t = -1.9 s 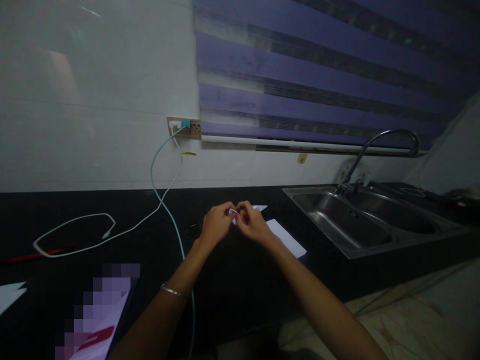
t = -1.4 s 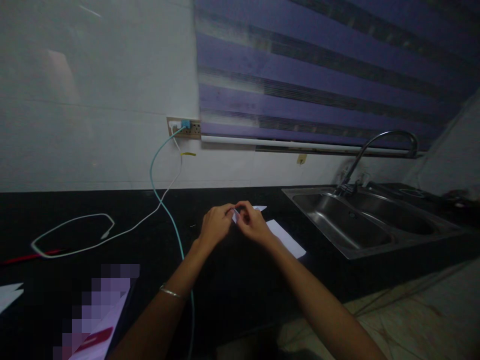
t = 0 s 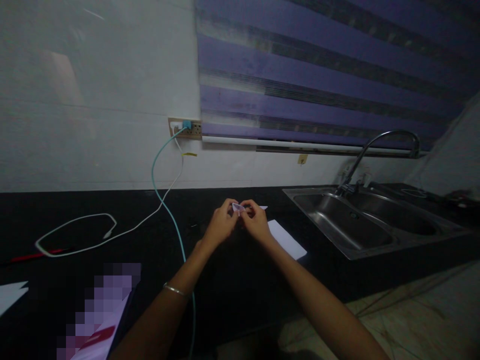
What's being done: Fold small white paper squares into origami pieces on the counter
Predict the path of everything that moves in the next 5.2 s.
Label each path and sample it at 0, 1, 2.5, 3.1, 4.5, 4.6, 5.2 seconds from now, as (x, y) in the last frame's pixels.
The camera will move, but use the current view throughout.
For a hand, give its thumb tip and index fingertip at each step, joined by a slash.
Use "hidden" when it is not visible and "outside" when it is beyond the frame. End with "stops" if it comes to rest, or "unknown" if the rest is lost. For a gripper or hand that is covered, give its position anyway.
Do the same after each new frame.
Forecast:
left hand: (240, 210)/(239, 205) (234, 201)/(234, 203) (238, 217)/(240, 227) (241, 219)/(237, 228) (226, 200)/(224, 209) (230, 202)/(229, 208) (227, 199)/(226, 210)
right hand: (240, 210)/(239, 207) (245, 207)/(238, 201) (238, 217)/(236, 216) (238, 214)/(238, 217) (246, 204)/(244, 210) (243, 207)/(241, 214) (247, 202)/(246, 206)

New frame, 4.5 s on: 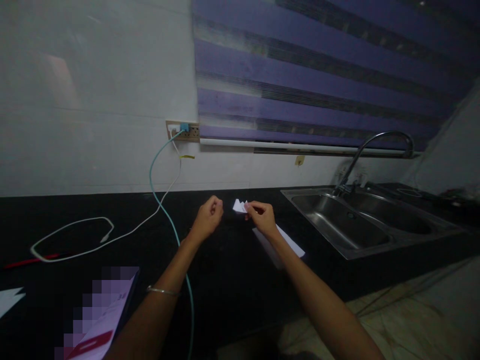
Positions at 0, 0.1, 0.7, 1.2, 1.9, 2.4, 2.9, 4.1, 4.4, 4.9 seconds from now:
left hand: (224, 202)/(222, 211) (228, 204)/(228, 210) (225, 201)/(225, 212) (235, 206)/(234, 211) (239, 208)/(238, 217) (236, 211)/(234, 218) (235, 211)/(232, 226) (239, 213)/(240, 221) (237, 210)/(234, 226) (234, 210)/(234, 220)
right hand: (244, 205)/(242, 212) (241, 209)/(239, 216) (245, 204)/(244, 207) (245, 205)/(244, 208) (243, 209)/(244, 205) stops

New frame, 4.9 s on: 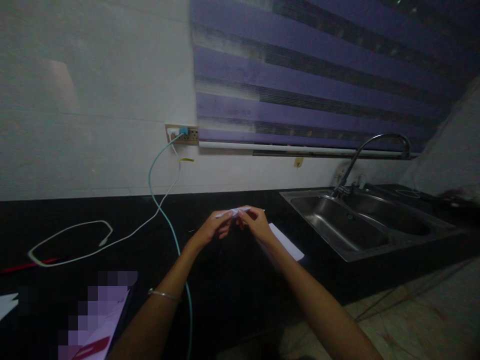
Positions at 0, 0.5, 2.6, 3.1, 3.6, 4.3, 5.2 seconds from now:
white origami paper boat: (233, 213) (236, 220) (256, 216) stops
white paper square: (284, 245) (284, 245) (284, 245) (284, 245) (274, 252) (280, 240) (282, 237)
left hand: (233, 212)/(233, 223) (236, 218)/(233, 229) (233, 226)/(227, 238) unknown
right hand: (238, 213)/(235, 213) (240, 218)/(235, 216) (266, 217)/(263, 216) (268, 210)/(271, 210) (269, 240)/(274, 230) (281, 228)/(281, 221) (288, 218)/(287, 218)

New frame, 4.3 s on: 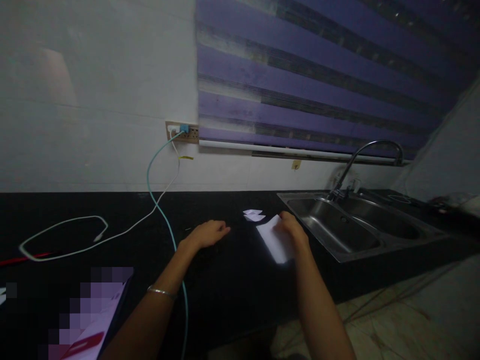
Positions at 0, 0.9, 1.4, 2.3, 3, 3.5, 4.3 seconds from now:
white paper square: (276, 240) (277, 238) (276, 240) (275, 238) (247, 220) (232, 216) (227, 221)
left hand: (231, 229)/(224, 236) (231, 229)/(224, 237) (230, 228)/(225, 237) (230, 228)/(225, 236) (237, 218)/(240, 216) (224, 208)/(229, 207) (219, 216)/(226, 212)
right hand: (277, 229)/(277, 221) (284, 219)/(283, 219) (277, 226)/(279, 224) (283, 220)/(281, 218) (263, 197)/(262, 198) (247, 210)/(245, 205) (242, 215)/(239, 210)

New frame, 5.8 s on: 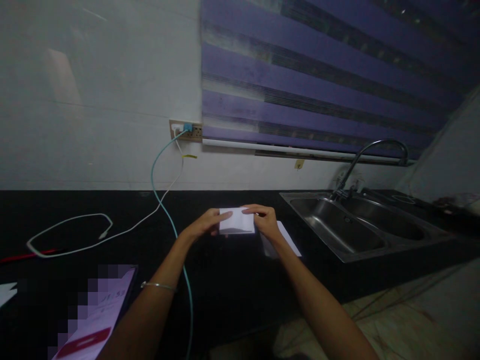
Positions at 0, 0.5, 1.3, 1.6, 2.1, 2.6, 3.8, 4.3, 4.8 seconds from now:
white paper square: (237, 221) (233, 214) (231, 219) (228, 236) (228, 243) (227, 253) (235, 233) (237, 225) (236, 215)
right hand: (249, 214)/(244, 211) (243, 215)/(243, 218) (240, 224)/(239, 223) (240, 238)/(238, 236) (241, 243)/(241, 241) (242, 250)/(242, 248) (245, 232)/(249, 233) (246, 220)/(249, 222) (243, 215)/(240, 216)

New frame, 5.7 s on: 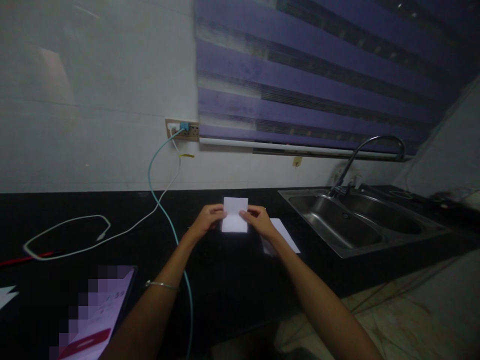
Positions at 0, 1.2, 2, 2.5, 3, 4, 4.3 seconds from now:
white paper square: (235, 215) (236, 217) (234, 215) (235, 216) (234, 221) (236, 226) (236, 222)
left hand: (229, 215)/(229, 217) (236, 217)/(233, 225) (235, 214)/(231, 226) (235, 215)/(234, 224) (235, 217)/(234, 224) (235, 214)/(230, 234) (235, 213)/(231, 230)

